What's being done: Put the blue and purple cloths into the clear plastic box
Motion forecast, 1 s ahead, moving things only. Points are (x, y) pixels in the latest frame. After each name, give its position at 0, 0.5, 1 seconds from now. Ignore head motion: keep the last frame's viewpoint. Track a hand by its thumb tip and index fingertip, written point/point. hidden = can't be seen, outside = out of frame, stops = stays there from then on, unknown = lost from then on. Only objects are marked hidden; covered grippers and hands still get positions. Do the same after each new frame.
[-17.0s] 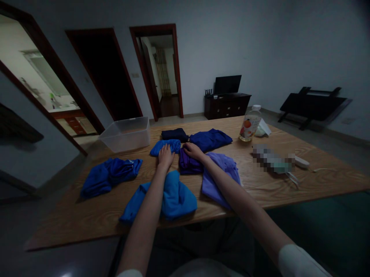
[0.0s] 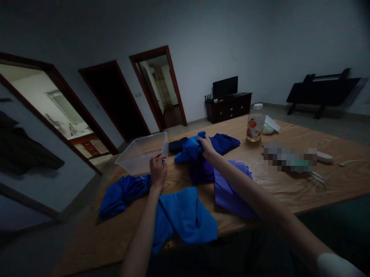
small bright blue cloth: (190, 150) (152, 129) (145, 160)
left hand: (162, 161)/(165, 158) (174, 170)/(177, 170) (175, 170)/(178, 169)
right hand: (191, 133)/(191, 133) (126, 134)/(130, 131) (193, 176)/(190, 169)

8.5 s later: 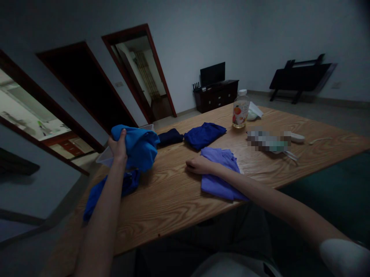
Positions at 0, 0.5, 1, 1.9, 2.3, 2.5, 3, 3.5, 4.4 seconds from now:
clear plastic box: (106, 155) (106, 155) (106, 155) (106, 155) (128, 149) (130, 148) (153, 143) (169, 163) (173, 163)
small bright blue cloth: hidden hidden (125, 162) (125, 162) (112, 161) (112, 159) (135, 157) (152, 180) (147, 180)
large turquoise blue cloth: (138, 145) (139, 146) (141, 146) (141, 146) (142, 146) (143, 146) (165, 138) (180, 156) (191, 159)
lavender cloth: (221, 173) (221, 173) (221, 173) (221, 173) (220, 174) (219, 173) (226, 169) (226, 142) (166, 156)
right hand: (186, 167)/(189, 169) (187, 167)/(190, 168) (186, 167)/(190, 168) (213, 181)/(211, 167) (214, 177)/(211, 173) (215, 175)/(213, 173) (228, 162)/(228, 160) (224, 134)/(226, 131) (193, 130)/(189, 129)

